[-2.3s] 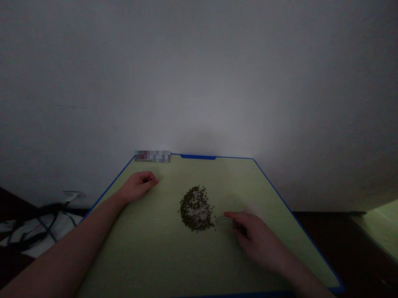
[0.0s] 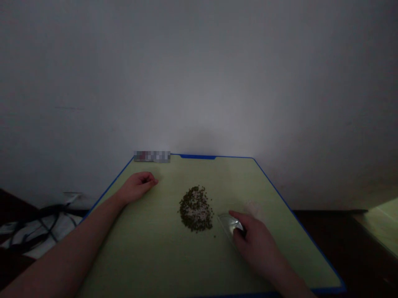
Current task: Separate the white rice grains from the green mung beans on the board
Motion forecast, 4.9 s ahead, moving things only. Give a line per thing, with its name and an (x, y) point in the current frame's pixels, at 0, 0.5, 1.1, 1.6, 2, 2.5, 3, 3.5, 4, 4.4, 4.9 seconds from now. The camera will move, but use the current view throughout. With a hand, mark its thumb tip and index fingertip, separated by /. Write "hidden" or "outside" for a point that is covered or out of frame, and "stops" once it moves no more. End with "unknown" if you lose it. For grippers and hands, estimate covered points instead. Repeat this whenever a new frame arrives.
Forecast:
clear plastic protractor: (229, 225) (243, 214) (228, 225) (234, 213) (223, 220) (225, 226) (230, 236) (228, 228) (226, 224) (225, 225) (227, 228)
right hand: (238, 229)/(228, 212) (249, 218)/(241, 203) (239, 229)/(226, 215) (243, 214)/(233, 201) (234, 223)/(222, 211) (237, 230)/(224, 216) (243, 239)/(228, 225) (239, 233)/(226, 219) stops

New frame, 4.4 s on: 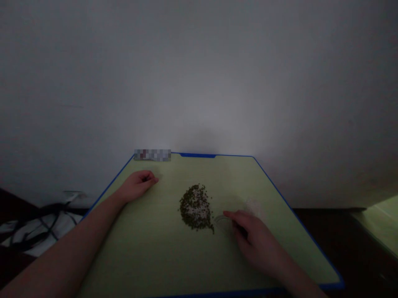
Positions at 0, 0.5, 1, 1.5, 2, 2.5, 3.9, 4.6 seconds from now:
clear plastic protractor: (225, 223) (226, 226) (228, 225) (226, 223) (247, 212) (225, 216) (223, 224) (225, 226)
right hand: (237, 229)/(223, 215) (238, 230)/(225, 216) (237, 228)/(227, 212) (234, 228)/(224, 211) (252, 213)/(249, 201) (235, 222)/(223, 207) (235, 228)/(220, 215) (237, 231)/(223, 217)

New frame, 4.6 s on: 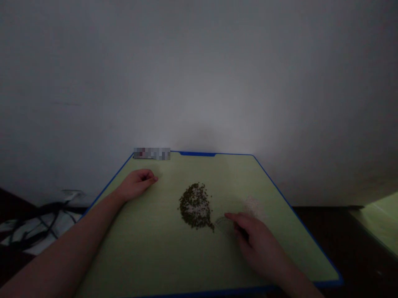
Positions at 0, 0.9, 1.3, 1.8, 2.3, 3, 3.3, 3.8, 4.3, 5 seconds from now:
clear plastic protractor: (226, 225) (223, 222) (224, 227) (232, 220) (244, 212) (226, 222) (223, 219) (222, 225) (220, 224) (215, 238)
small cluster of green mung beans: hidden hidden hidden hidden hidden hidden (211, 229) (211, 229) (210, 236) (206, 250)
right hand: (238, 230)/(224, 217) (236, 228)/(221, 215) (236, 230)/(221, 218) (242, 223)/(230, 209) (253, 217)/(242, 204) (236, 224)/(224, 210) (235, 222)/(222, 209) (234, 228)/(218, 217) (231, 227)/(216, 216) (230, 239)/(213, 228)

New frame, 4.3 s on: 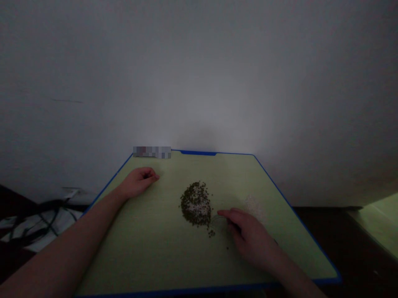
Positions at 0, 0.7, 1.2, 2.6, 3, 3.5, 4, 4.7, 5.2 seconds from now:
clear plastic protractor: (221, 222) (216, 235) (215, 237) (183, 268) (198, 274) (213, 273) (220, 242) (234, 228) (232, 210)
small cluster of green mung beans: (211, 233) (207, 247) (207, 250) (194, 276) hidden hidden hidden hidden hidden
right hand: (232, 224)/(217, 214) (231, 236)/(214, 226) (226, 242)/(216, 225) (201, 266)/(175, 258) (215, 266)/(190, 265) (230, 267)/(209, 259) (230, 249)/(221, 231) (242, 228)/(237, 216) (241, 212)/(233, 200)

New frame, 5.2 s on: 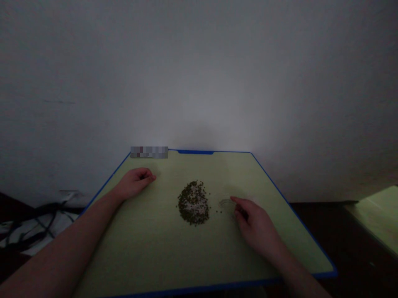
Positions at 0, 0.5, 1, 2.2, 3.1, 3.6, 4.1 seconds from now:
clear plastic protractor: (229, 209) (232, 221) (222, 219) (237, 205) (197, 169) (202, 183) (214, 198)
right hand: (238, 210)/(230, 198) (242, 224)/(232, 211) (232, 223)/(222, 210) (242, 205)/(236, 193) (203, 168)/(196, 165) (210, 181)/(201, 179) (217, 198)/(209, 192)

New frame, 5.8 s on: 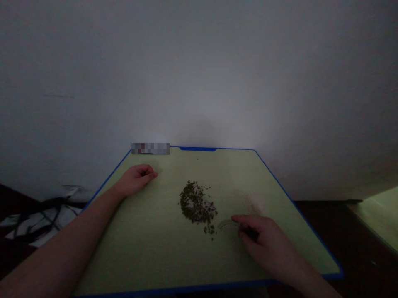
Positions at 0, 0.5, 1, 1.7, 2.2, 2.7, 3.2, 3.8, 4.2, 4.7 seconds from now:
clear plastic protractor: (230, 229) (235, 229) (235, 229) (228, 237) (230, 232) (228, 235) (236, 215) (240, 200) (228, 227) (222, 230)
right hand: (241, 230)/(228, 218) (245, 233)/(234, 220) (245, 230)/(235, 218) (241, 241)/(228, 226) (242, 235)/(231, 221) (241, 239)/(229, 225) (246, 220)/(238, 206) (246, 200)/(238, 192) (241, 231)/(224, 220) (235, 236)/(219, 225)

